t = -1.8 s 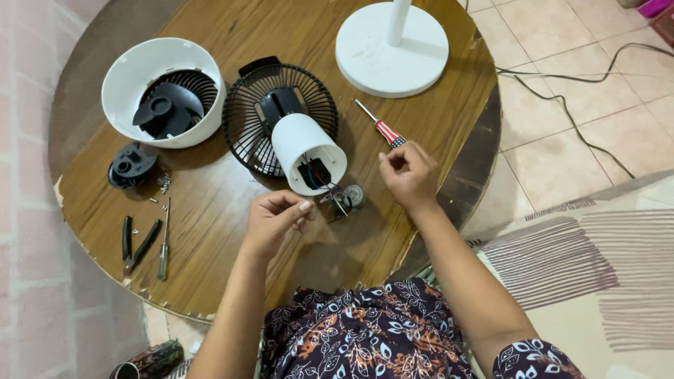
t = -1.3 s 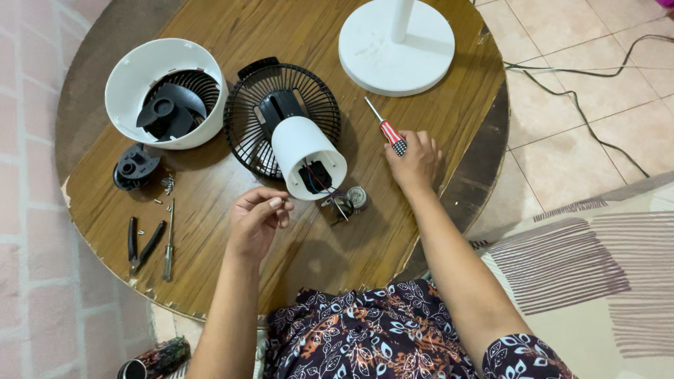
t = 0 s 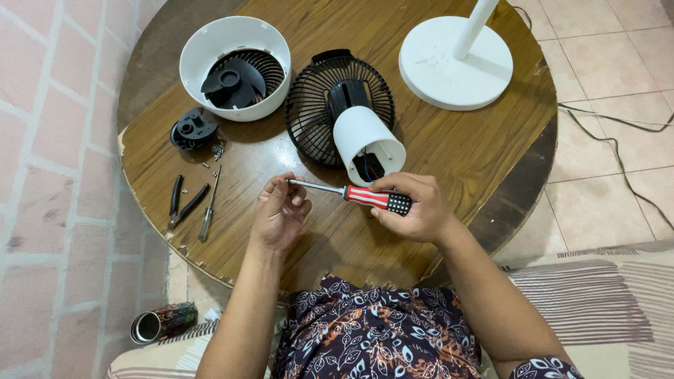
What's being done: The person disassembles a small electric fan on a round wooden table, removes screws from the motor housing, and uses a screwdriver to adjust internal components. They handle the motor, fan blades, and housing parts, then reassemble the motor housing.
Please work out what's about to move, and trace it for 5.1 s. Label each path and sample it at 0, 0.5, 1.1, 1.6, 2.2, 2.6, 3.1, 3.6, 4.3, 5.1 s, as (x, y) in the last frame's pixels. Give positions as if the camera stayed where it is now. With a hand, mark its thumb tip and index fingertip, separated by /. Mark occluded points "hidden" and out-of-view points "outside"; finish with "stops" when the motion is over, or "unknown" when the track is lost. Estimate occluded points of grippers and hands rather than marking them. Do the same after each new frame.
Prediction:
screwdriver with stars-and-stripes handle: (361, 196) (361, 194) (383, 183) (445, 170) (388, 184) (376, 186) (379, 184) (386, 185) stops
small metal screw: (289, 180) (296, 184) (307, 175) (372, 153) (358, 153) (354, 159) hidden hidden hidden hidden
left hand: (277, 182)/(288, 179) (287, 183)/(293, 182) (317, 187)/(315, 161) (352, 180)/(340, 144) (342, 175)/(334, 145) (340, 177)/(333, 146) (354, 181)/(345, 143) (369, 181)/(364, 165) (377, 186)/(383, 165) (381, 183)/(378, 163)
right hand: (376, 210)/(374, 191) (378, 210)/(374, 189) (400, 191)/(407, 175) (467, 176)/(480, 164) (388, 202)/(402, 199) (375, 205)/(386, 203) (388, 220)/(391, 207) (373, 223)/(407, 195) (388, 222)/(411, 208) (379, 225)/(416, 202)

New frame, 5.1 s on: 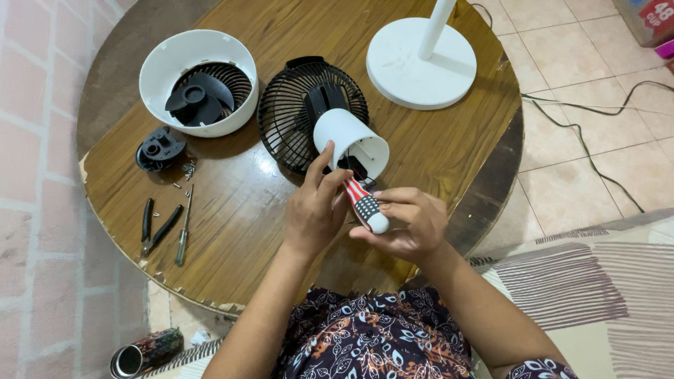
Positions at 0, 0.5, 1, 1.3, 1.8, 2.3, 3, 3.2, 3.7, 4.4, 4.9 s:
right hand: (350, 232)/(384, 206) (358, 223)/(381, 202) (351, 229)/(382, 202) (351, 227)/(378, 205) (353, 227)/(376, 199) (347, 235)/(379, 203) (347, 229)/(372, 206) (344, 232)/(371, 204) (347, 232)/(373, 209) (352, 218)/(366, 205) (340, 231)/(365, 206)

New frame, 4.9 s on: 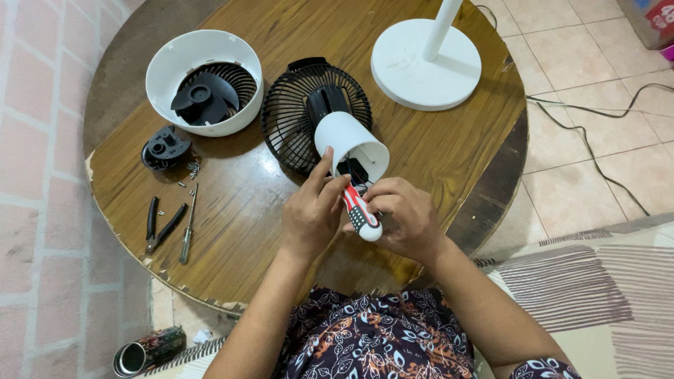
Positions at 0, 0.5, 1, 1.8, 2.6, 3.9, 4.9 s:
left hand: (344, 191)/(343, 176) (347, 195)/(347, 172) (342, 191)/(346, 174) (343, 194)/(348, 174) (341, 194)/(341, 173) (342, 188)/(331, 134) (339, 190)/(330, 137)
right hand: (344, 229)/(370, 205) (345, 231)/(374, 207) (354, 225)/(364, 209) (347, 228)/(374, 210) (341, 228)/(366, 207) (340, 227)/(359, 210) (336, 236)/(348, 218)

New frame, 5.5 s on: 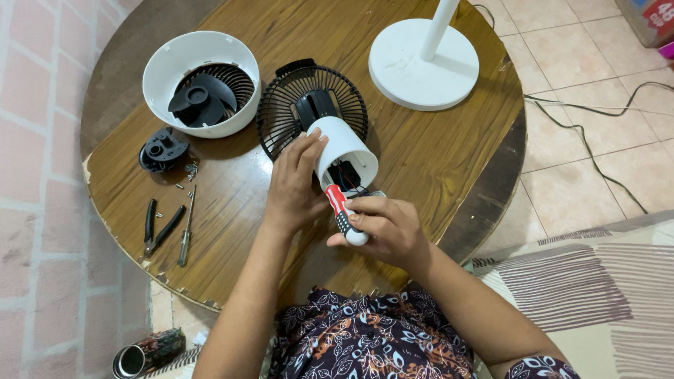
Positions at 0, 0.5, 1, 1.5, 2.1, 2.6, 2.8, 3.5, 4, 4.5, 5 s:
screwdriver with stars-and-stripes handle: (336, 197) (335, 197) (336, 198) (344, 197) (445, 181) (450, 158) (452, 155) (429, 154) stops
left hand: (338, 190)/(323, 139) (338, 190)/(323, 139) (339, 191)/(324, 141) (336, 188)/(324, 139) (368, 210)/(335, 167) (419, 219)/(425, 202) (433, 211)/(442, 193) (436, 208)/(444, 189) (409, 225)/(417, 213) (216, 229)/(217, 221) (184, 235)/(184, 225)
right hand: (330, 244)/(354, 218) (336, 235)/(347, 224) (330, 240)/(357, 219) (337, 239)/(371, 218) (486, 166)/(497, 157) (471, 160)/(483, 157) (456, 167)/(469, 155) (439, 168)/(460, 152) (424, 185)/(436, 191) (269, 233)/(281, 234) (211, 209)/(213, 204)

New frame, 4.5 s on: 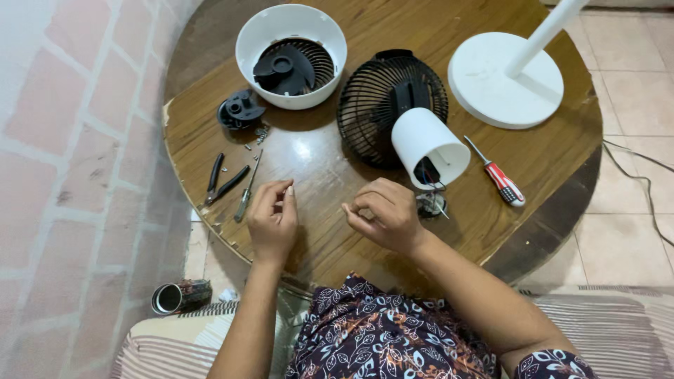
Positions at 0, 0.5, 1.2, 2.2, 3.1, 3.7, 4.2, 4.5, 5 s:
screwdriver with stars-and-stripes handle: (496, 174) (496, 174) (496, 174) (496, 174) (496, 174) (483, 168) (480, 166) (471, 187) (433, 201)
small metal screw: hidden hidden (245, 143) (293, 162) (379, 211) (361, 165) (367, 160) (366, 165) (367, 179)
left hand: (289, 189)/(291, 182) (250, 190)/(250, 180) (248, 182)/(250, 173) (258, 187)/(259, 180) (371, 208)/(371, 210) (359, 166)/(363, 174) (362, 162)/(365, 165) (360, 166)/(363, 168) (357, 176)/(364, 178)
right hand: (344, 204)/(357, 207) (280, 171)/(282, 167) (245, 142)/(249, 141) (294, 167)/(294, 160) (388, 218)/(392, 211) (489, 182)/(501, 172) (488, 172)/(495, 166) (495, 196)/(485, 182) (457, 212)/(450, 194)

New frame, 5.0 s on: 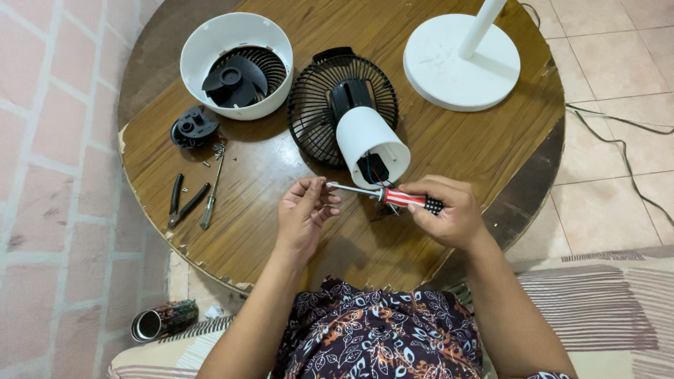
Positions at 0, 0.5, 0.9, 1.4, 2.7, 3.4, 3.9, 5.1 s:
screwdriver with stars-and-stripes handle: (396, 197) (391, 198) (384, 199) (386, 196) (424, 179) (417, 171) (415, 175) (420, 172)
small metal screw: (325, 183) (324, 183) (321, 184) (324, 180) (397, 138) hidden hidden hidden
left hand: (314, 182)/(323, 182) (317, 185)/(322, 182) (314, 184)/(318, 183) (317, 180)/(319, 179) (368, 166)/(353, 126) (372, 169)/(361, 134) (372, 168)/(363, 132) (375, 168)/(364, 129)
right hand: (414, 206)/(405, 189) (408, 209)/(400, 191) (399, 209)/(397, 192) (402, 215)/(405, 194) (428, 196)/(452, 194) (418, 185)/(444, 179) (417, 196)/(438, 182) (413, 186)/(440, 170)

